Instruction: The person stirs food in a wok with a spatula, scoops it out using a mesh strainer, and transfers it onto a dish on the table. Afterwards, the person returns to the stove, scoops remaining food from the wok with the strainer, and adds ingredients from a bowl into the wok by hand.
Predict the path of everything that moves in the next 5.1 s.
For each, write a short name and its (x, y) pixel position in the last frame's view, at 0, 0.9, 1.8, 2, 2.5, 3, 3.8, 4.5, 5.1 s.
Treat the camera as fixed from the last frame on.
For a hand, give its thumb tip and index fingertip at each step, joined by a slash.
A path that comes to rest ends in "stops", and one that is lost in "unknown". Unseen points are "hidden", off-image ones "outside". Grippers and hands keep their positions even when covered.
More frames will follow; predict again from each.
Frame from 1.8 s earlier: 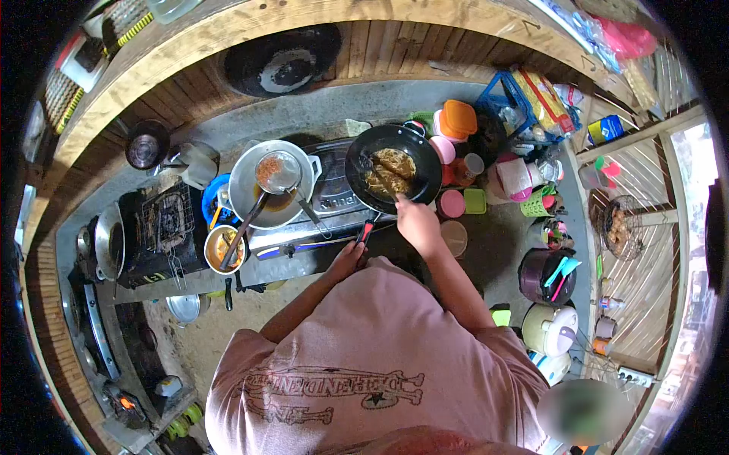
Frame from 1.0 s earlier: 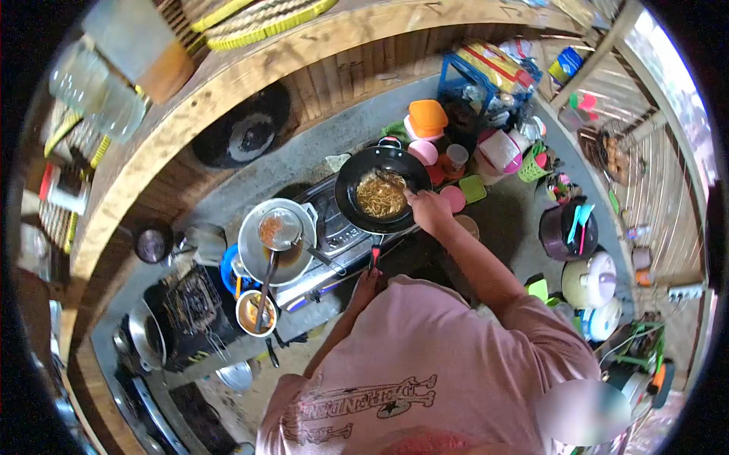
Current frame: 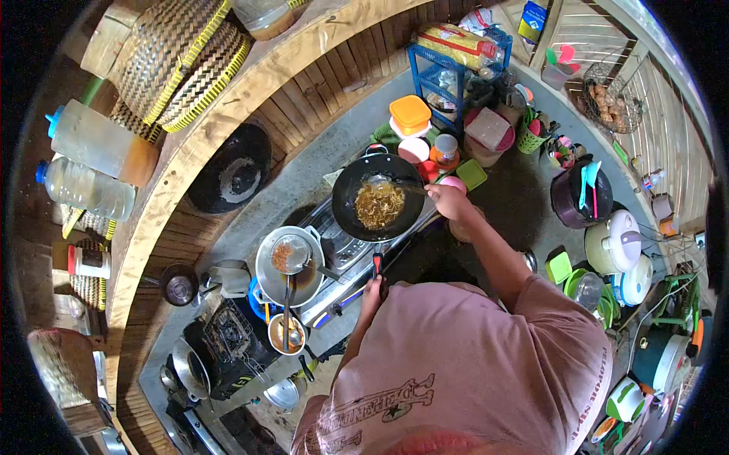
metal spatula with wooden handle: (403, 187) (396, 163) (365, 188) (376, 208) (383, 216) (378, 223) (404, 162) (417, 155) (418, 160)
left hand: (379, 273)/(382, 279) (373, 270)/(376, 287) (372, 271)/(377, 291) (372, 272)/(377, 290) (372, 272)/(377, 290) (374, 272)/(380, 289) (387, 261)/(394, 273) (387, 256)/(395, 268) (392, 267)/(398, 279)
right hand: (431, 189)/(426, 184) (419, 162)/(415, 160) (392, 180)/(383, 177) (399, 206)/(390, 201) (411, 216)/(398, 212) (409, 220)/(393, 218) (443, 173)/(432, 165) (455, 168)/(441, 158) (455, 172)/(443, 162)

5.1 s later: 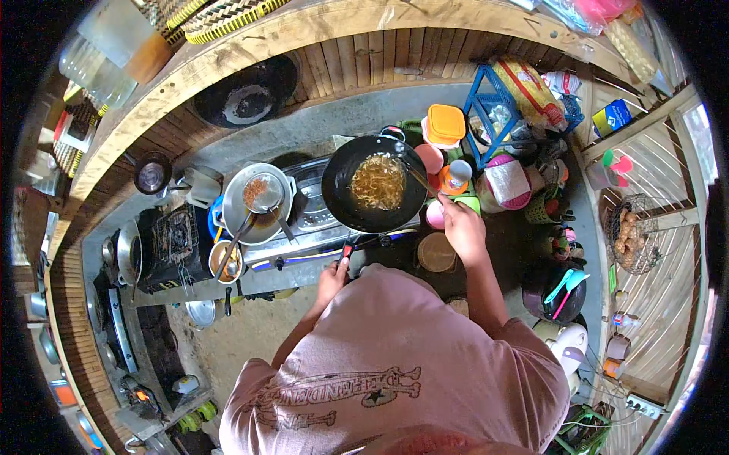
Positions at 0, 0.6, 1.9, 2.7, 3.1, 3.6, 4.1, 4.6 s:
metal spatula with wooden handle: (420, 177) (428, 177) (417, 174) (361, 179) (401, 219) (418, 187) (347, 204) (337, 200)
right hand: (448, 209)/(443, 193) (450, 201)/(452, 190) (440, 189)/(440, 181) (384, 185)/(386, 186) (425, 239)/(418, 224) (424, 206)/(425, 197) (372, 231)/(366, 217) (369, 228)/(356, 211)

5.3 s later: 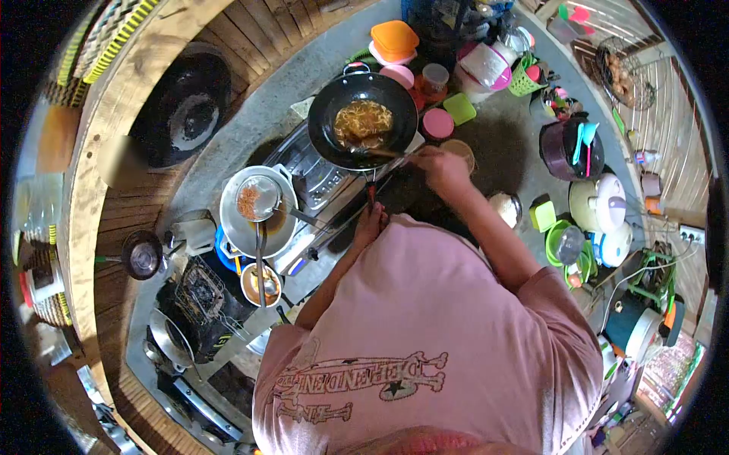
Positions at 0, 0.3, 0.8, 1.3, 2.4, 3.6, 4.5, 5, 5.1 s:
metal spatula with wooden handle: (382, 152) (400, 140) (397, 138) (402, 149) (394, 135) (400, 85) (398, 80) (396, 105) (401, 94)
left hand: (379, 202)/(383, 208) (379, 200)/(382, 206) (380, 202)/(381, 206) (376, 199)/(380, 208) (364, 202)/(358, 211) (361, 200)/(368, 214) stops
right hand: (427, 164)/(411, 157) (435, 155)/(427, 146) (428, 155)/(423, 146) (441, 158)/(443, 153) (432, 142)/(427, 131) (436, 81)/(427, 77) (436, 90)/(430, 86) (432, 102)/(427, 101) (435, 97)/(428, 94)

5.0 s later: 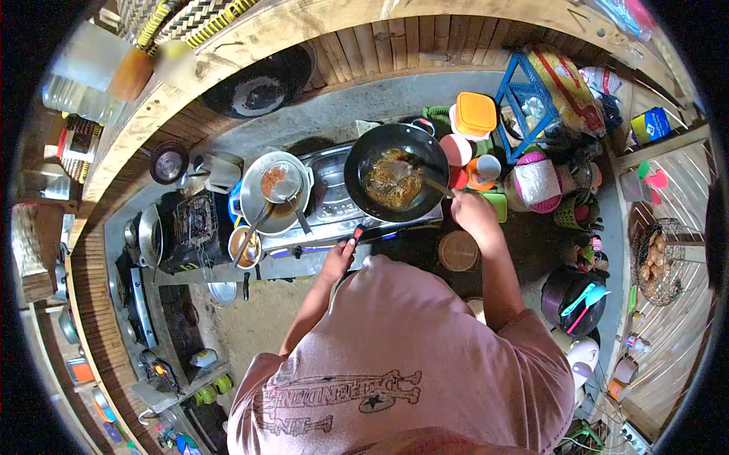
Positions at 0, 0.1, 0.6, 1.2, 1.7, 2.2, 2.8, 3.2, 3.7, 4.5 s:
black wok with red handle: (396, 172) (396, 173) (397, 173) (396, 172) (396, 172) (392, 174) (382, 176) (390, 173) (383, 174) (392, 173)
metal spatula with wooden handle: (425, 181) (437, 172) (407, 172) (441, 178) (419, 181) (424, 179) (422, 182) (420, 173) (401, 189) (413, 185)
left hand: (353, 237)/(353, 250) (353, 238)/(353, 250) (353, 238)/(353, 250) (352, 238)/(352, 251) (351, 238)/(349, 252) (350, 238)/(349, 251) (350, 241)/(349, 252) (362, 253)/(358, 251) stops
right hand: (456, 196)/(454, 191) (463, 192)/(461, 186) (433, 192)/(431, 186) (467, 199)/(464, 186) (447, 193)/(443, 186) (452, 196)/(449, 188) (448, 205)/(446, 196) (440, 202)/(442, 190) (425, 219)/(430, 211) (430, 223)/(433, 213)

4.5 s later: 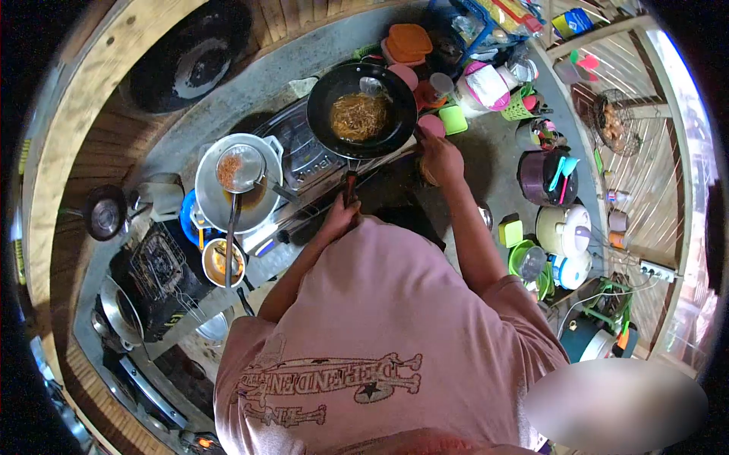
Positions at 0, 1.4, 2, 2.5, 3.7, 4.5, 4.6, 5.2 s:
metal spatula with wooden handle: (395, 111) (404, 103) (375, 136) (395, 109) (404, 105) (402, 114) (393, 123) (388, 114)
right hand: (426, 140)/(424, 131) (429, 132)/(426, 119) (415, 144)/(409, 138) (420, 128)/(417, 120) (432, 128)/(426, 121) (425, 132)/(424, 126) (421, 136)/(419, 130) (415, 129)/(411, 121)

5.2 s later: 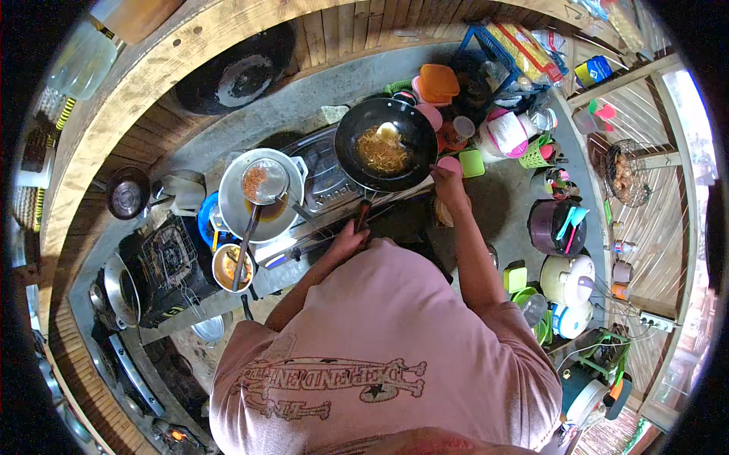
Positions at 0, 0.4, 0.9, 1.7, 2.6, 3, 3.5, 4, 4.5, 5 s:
metal spatula with wooden handle: (410, 151) (428, 144) (415, 149) (418, 165) (419, 165) (419, 165) (419, 165) (419, 165) hidden hidden
round metal mesh strainer: (264, 182) (264, 182) (264, 182) (264, 182) (264, 182) (264, 181) (273, 177) (389, 244) (489, 389) (479, 432)
left hand: (367, 228)/(364, 224) (368, 228)/(364, 224) (370, 229)/(360, 218) (372, 234)/(356, 232) (329, 258)/(317, 250) (311, 265)/(303, 252) (314, 255)/(313, 242) (399, 340)/(407, 334) (439, 435)/(448, 433) (440, 453)/(442, 452)
right hand: (434, 169)/(430, 161) (449, 175)/(446, 167) (444, 179)/(440, 167) (445, 193)/(442, 175) (363, 230)/(355, 214) (312, 214)/(310, 224) (320, 249)/(318, 256) (403, 343)/(400, 346) (445, 437)/(442, 437) outside

